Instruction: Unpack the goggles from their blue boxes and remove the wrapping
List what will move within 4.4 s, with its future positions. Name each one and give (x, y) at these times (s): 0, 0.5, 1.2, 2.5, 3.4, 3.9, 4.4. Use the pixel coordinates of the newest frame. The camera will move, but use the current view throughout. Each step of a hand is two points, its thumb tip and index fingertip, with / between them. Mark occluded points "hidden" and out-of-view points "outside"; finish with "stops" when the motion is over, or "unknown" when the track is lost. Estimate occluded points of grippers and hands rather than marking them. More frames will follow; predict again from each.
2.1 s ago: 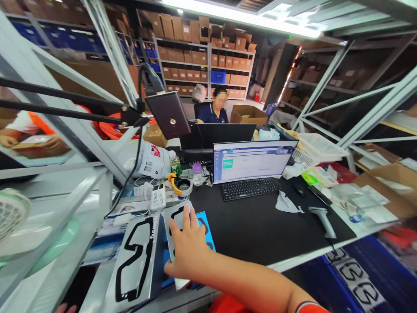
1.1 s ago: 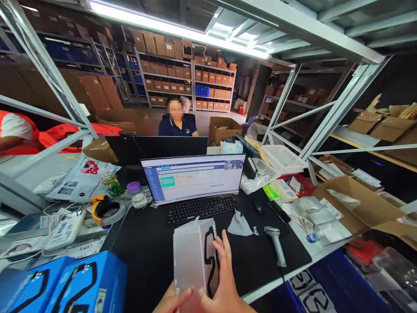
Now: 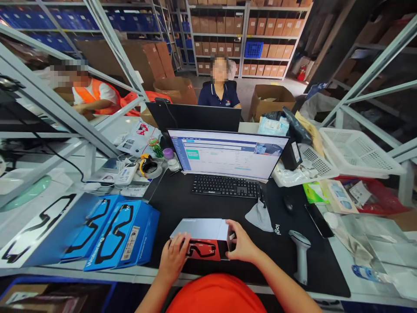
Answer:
white goggles box sleeve: (201, 240) (203, 236) (204, 236) (165, 231) (172, 210) stops
silver inner box tray: hidden (230, 229) (233, 232) (226, 233) (212, 255) (204, 260) (204, 260)
left hand: (182, 251)/(190, 236) (186, 246)/(192, 235) (182, 238)/(179, 217) (154, 248)/(147, 219) (179, 213)/(158, 199) (178, 214)/(158, 198) (177, 210)/(152, 200)
right hand: (228, 255)/(225, 223) (236, 243)/(235, 217) (236, 252)/(237, 221) (246, 246)/(240, 220) (235, 277)/(228, 276) (237, 281)/(226, 281) (246, 221)/(232, 218)

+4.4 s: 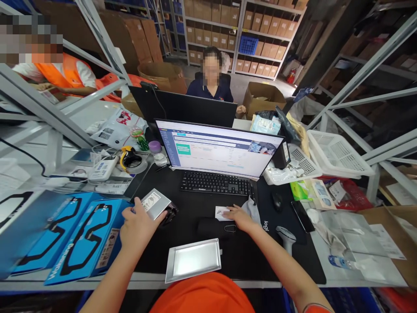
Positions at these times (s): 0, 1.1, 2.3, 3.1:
silver inner box tray: (194, 260) (197, 261) (194, 257) (194, 250)
white paper cards: (223, 213) (216, 218) (182, 268) (186, 250)
black goggles case: (215, 229) (215, 229) (215, 229) (218, 214)
left hand: (165, 209)/(135, 199) (174, 260)/(173, 249) (171, 270)/(175, 250) (169, 254)/(179, 240)
right hand: (237, 219)/(223, 216) (221, 229)/(218, 213) (200, 270)/(195, 261) (228, 224)/(229, 206)

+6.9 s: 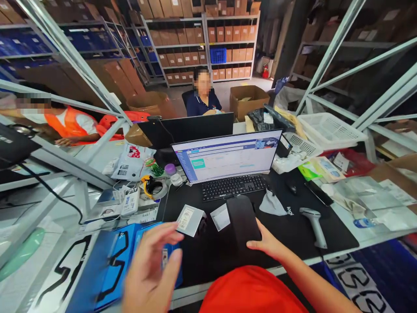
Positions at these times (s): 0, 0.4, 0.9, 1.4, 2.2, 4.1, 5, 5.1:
black goggles case: (243, 222) (226, 229) (246, 240) (223, 221) (222, 236) (238, 235) (231, 235) (231, 236)
grey pouch with blue drawstring: hidden hidden hidden hidden (233, 220) hidden (271, 226) (271, 226)
right hand: (248, 244)/(244, 214) (240, 249)/(231, 221) (248, 215)/(243, 223) (241, 266)/(235, 273) (238, 239)/(234, 220) unknown

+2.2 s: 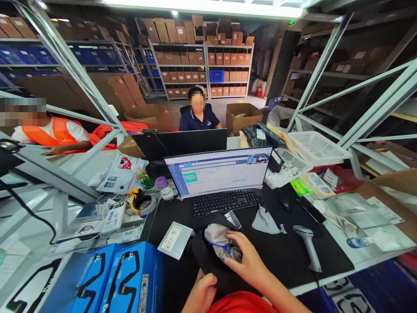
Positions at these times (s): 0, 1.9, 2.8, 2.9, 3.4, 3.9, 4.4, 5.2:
black goggles case: (210, 259) (229, 257) (221, 257) (221, 258) (228, 259) (226, 253) hidden hidden
grey pouch with blue drawstring: (222, 241) hidden (262, 247) (262, 247) (261, 247) (252, 238) (222, 260) (220, 269)
small clear packet: hidden (230, 251) (226, 258) (227, 256) (248, 219) stops
left hand: (215, 279)/(216, 251) (220, 285)/(220, 260) (217, 281)/(228, 278) (217, 280)/(228, 276) (218, 285)/(226, 268) (225, 279)/(221, 250) (223, 271)/(217, 268) (215, 291)/(208, 265)

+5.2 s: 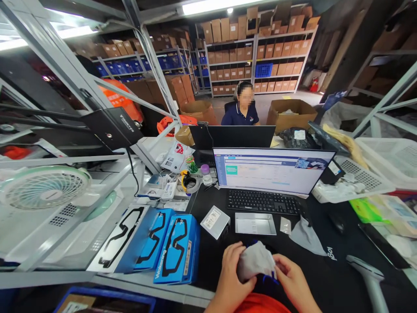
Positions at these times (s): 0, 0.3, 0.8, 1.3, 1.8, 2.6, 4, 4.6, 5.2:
grey pouch with blue drawstring: (256, 262) (258, 253) (251, 256) (230, 261) (214, 267) (214, 267) (214, 267) (214, 267) hidden
dark-lens goggles: hidden hidden (284, 264) (266, 243) (253, 249) (265, 248) (270, 251) (269, 253) (267, 255)
grey cleaning cloth: (306, 237) (306, 237) (306, 237) (306, 237) (306, 237) (306, 237) (302, 235) (304, 234) (312, 250)
left hand: (248, 279)/(244, 253) (233, 254)/(241, 255) (230, 253)/(231, 260) (222, 273)/(215, 253) (240, 249)/(244, 254) (239, 237)/(246, 232) (270, 262)/(267, 239) (266, 265)/(265, 242) (257, 269)/(263, 245)
right hand: (269, 267)/(266, 267) (278, 263)/(276, 264) (288, 264)/(287, 267) (293, 252)/(290, 253) (275, 250)/(274, 258) (275, 259)/(272, 259) (302, 226)/(303, 218) (311, 225)/(310, 226) (321, 237)/(324, 237)

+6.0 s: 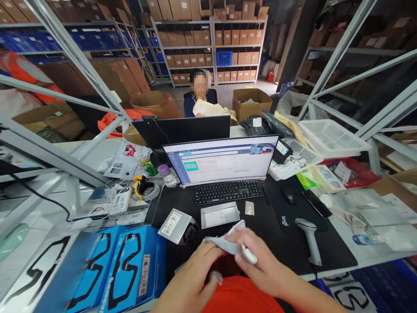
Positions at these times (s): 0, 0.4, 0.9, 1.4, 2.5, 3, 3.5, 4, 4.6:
dark-lens goggles: (220, 259) (216, 263) (215, 257) (216, 260) (213, 257) (217, 261) (215, 261) (209, 257) (210, 236)
grey cleaning cloth: (231, 241) (235, 280) (231, 277) (229, 281) (265, 220) (265, 223) (252, 234) (249, 234) (214, 225)
left hand: (207, 278)/(229, 255) (205, 264)/(217, 252) (210, 264)/(217, 256) (209, 269)/(219, 262) (189, 261)/(199, 255) (191, 264)/(203, 254) (189, 265)/(199, 253) (184, 262)/(188, 246) (203, 241)/(198, 232)
right hand: (243, 248)/(243, 247) (237, 275)/(243, 262) (219, 276)/(236, 263) (222, 276)/(236, 268) (270, 212)/(280, 220) (273, 216)/(278, 223) (262, 228)/(260, 227) (262, 228)/(258, 226) (212, 244)/(227, 249)

